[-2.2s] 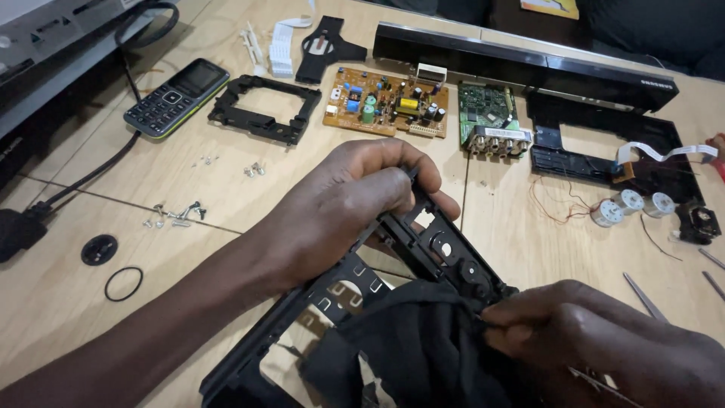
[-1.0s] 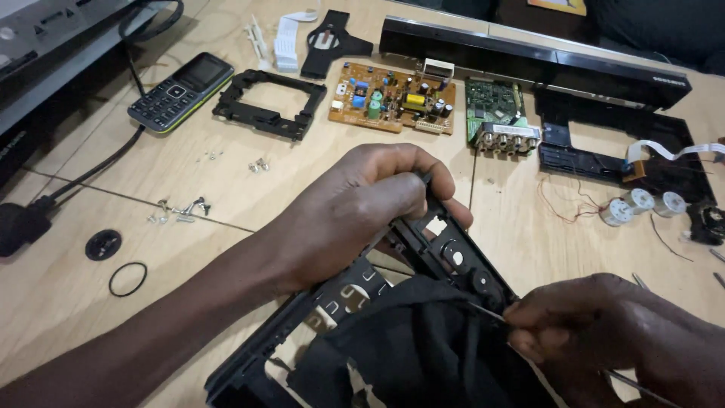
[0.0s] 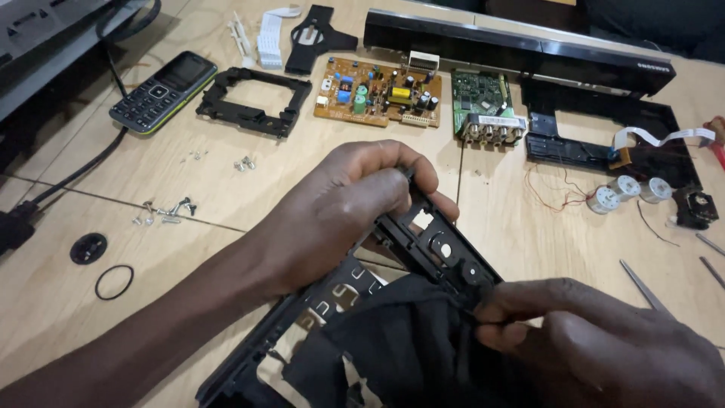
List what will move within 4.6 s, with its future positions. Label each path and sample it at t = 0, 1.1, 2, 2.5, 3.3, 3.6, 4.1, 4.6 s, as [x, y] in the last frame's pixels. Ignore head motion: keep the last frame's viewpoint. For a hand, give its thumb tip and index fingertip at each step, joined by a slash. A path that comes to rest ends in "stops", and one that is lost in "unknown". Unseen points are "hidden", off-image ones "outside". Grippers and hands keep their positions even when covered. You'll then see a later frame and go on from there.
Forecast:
black plastic disc drive chassis: [355, 300] [360, 303] [379, 318] [384, 327] [365, 313] [370, 315] [379, 324] [370, 319]
black cloth rag: [399, 347] [408, 358] [391, 356] [410, 361] [401, 358] [395, 359] [404, 376] [399, 357]
long metal needle tool: [566, 363] [587, 356] [536, 365] [533, 348] [574, 367] [585, 382] [588, 386] [566, 358]
left hand: [403, 194]/[431, 195] [406, 193]/[433, 192] [432, 224]/[463, 229] [449, 234]/[476, 248] [417, 200]/[442, 213] [423, 213]/[444, 222] [453, 226]/[472, 244] [449, 221]/[468, 240]
right hand: [499, 347]/[535, 375] [537, 377]/[484, 317] [505, 367]/[478, 334] [497, 338]/[454, 306] [489, 337]/[500, 347] [475, 354]/[449, 350] [420, 262]/[385, 236] [422, 306]/[390, 290]

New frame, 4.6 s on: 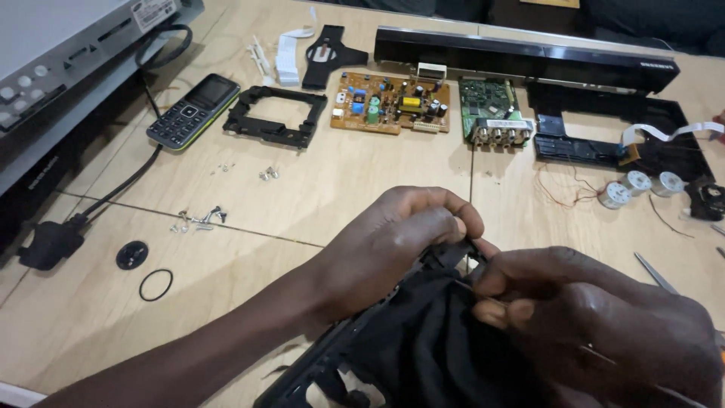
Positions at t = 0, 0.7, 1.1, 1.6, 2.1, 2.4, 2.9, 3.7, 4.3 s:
black plastic disc drive chassis: [391, 315] [393, 315] [413, 318] [412, 315] [396, 314] [401, 321] stops
long metal needle tool: [578, 345] [530, 354] [585, 342] [575, 353] [539, 345] [542, 338] [534, 350] [542, 345] [538, 351]
left hand: [461, 221]/[480, 238] [462, 237]/[476, 242] [452, 268]/[491, 242] [454, 252]/[492, 245] [452, 240]/[484, 240] [462, 248]/[488, 248] stops
right hand: [439, 300]/[408, 288] [494, 347]/[467, 336] [547, 317]/[507, 321] [524, 345]/[513, 325] [502, 339]/[497, 337] [467, 325]/[457, 317] [472, 326]/[464, 338] [526, 331]/[514, 322] [501, 337]/[491, 317]

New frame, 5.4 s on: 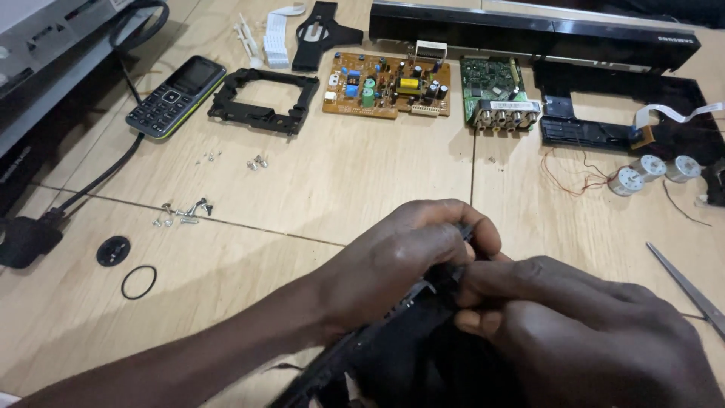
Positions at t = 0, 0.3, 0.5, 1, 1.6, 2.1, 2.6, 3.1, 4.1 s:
black plastic disc drive chassis: [402, 324] [409, 332] [400, 331] [411, 344] [411, 335] [412, 330] [410, 335] [406, 334] [402, 328]
black cloth rag: [419, 363] [425, 374] [417, 372] [425, 368] [457, 403] [450, 384] [444, 387] [444, 398] [429, 387]
long metal needle tool: [544, 357] [590, 397] [572, 375] [634, 355] [688, 317] [579, 329] [601, 323] [619, 307] [627, 321]
left hand: [466, 252]/[493, 258] [472, 261]/[503, 266] [461, 251]/[494, 258] [469, 259]/[504, 262] [457, 242]/[481, 241] [461, 252]/[484, 239] [462, 253]/[484, 244] [457, 249]/[482, 233] [452, 246]/[477, 238]
right hand: [463, 318]/[471, 328] [486, 353]/[475, 333] [522, 377]/[505, 361] [544, 363]/[548, 343] [554, 354]/[553, 351] [533, 353]/[535, 378] [528, 347]/[522, 370] [543, 355]/[552, 376] [537, 355]/[526, 354]

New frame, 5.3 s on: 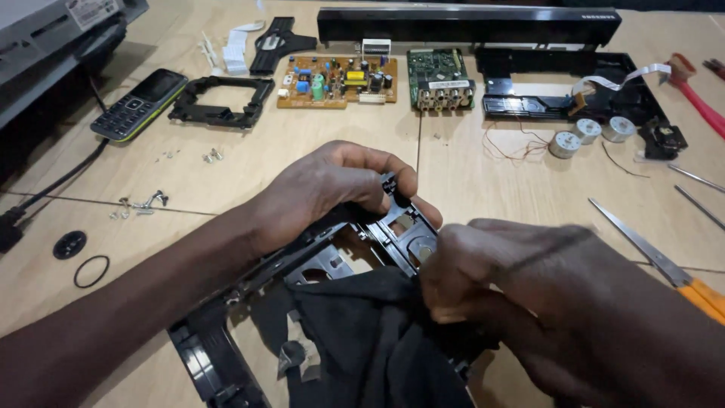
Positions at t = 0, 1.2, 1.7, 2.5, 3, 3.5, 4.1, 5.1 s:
black cloth rag: [368, 338] [369, 332] [357, 328] [354, 325] [351, 336] [356, 339] [346, 342] [345, 332]
long metal needle tool: [507, 272] [526, 297] [523, 275] [542, 264] [560, 229] [561, 277] [535, 247] [542, 275]
right hand: [436, 296]/[447, 317] [456, 283]/[437, 303] [447, 290]/[447, 314] [441, 277]/[465, 283] [454, 286]/[477, 301] [461, 290]/[437, 299] [446, 282]/[452, 300] [441, 292]/[448, 315]

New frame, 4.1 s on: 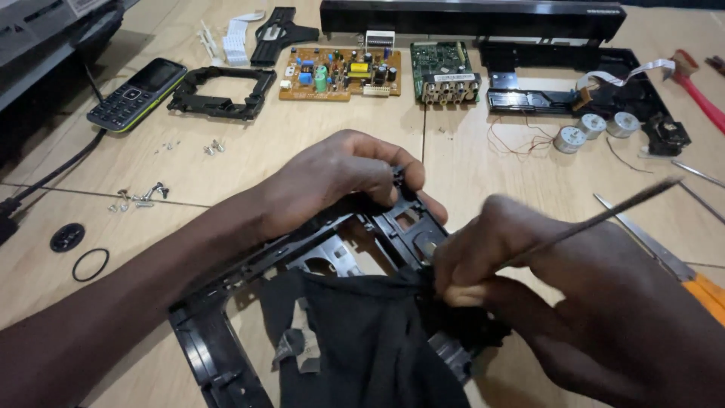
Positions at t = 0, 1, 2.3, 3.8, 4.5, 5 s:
black plastic disc drive chassis: [338, 286] [336, 281] [342, 286] [345, 300] stops
long metal needle tool: [549, 243] [556, 270] [519, 275] [468, 237] [496, 211] [505, 210]
left hand: [390, 199]/[413, 195] [390, 196]/[413, 191] [392, 194]/[423, 192] [402, 206]/[434, 206] [396, 209]/[430, 205] [398, 208]/[424, 202]
right hand: [458, 277]/[464, 296] [452, 288]/[460, 310] [450, 301]/[436, 311] [451, 286]/[449, 304] [456, 270]/[459, 282] [454, 287]/[464, 281]

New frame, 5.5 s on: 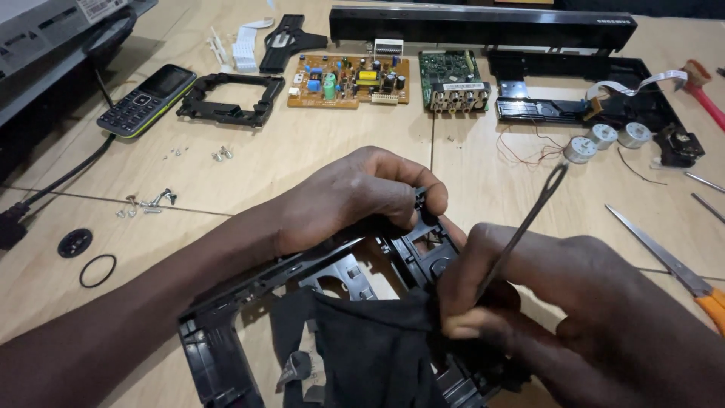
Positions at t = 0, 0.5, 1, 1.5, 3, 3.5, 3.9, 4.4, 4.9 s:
long metal needle tool: [504, 257] [512, 257] [530, 224] [535, 221] [543, 218] [538, 226] [534, 233] [529, 241] [520, 284]
right hand: [453, 321]/[467, 331] [454, 310]/[471, 321] [472, 301]/[478, 300] [472, 297]/[477, 301] [476, 292]/[476, 299] unknown

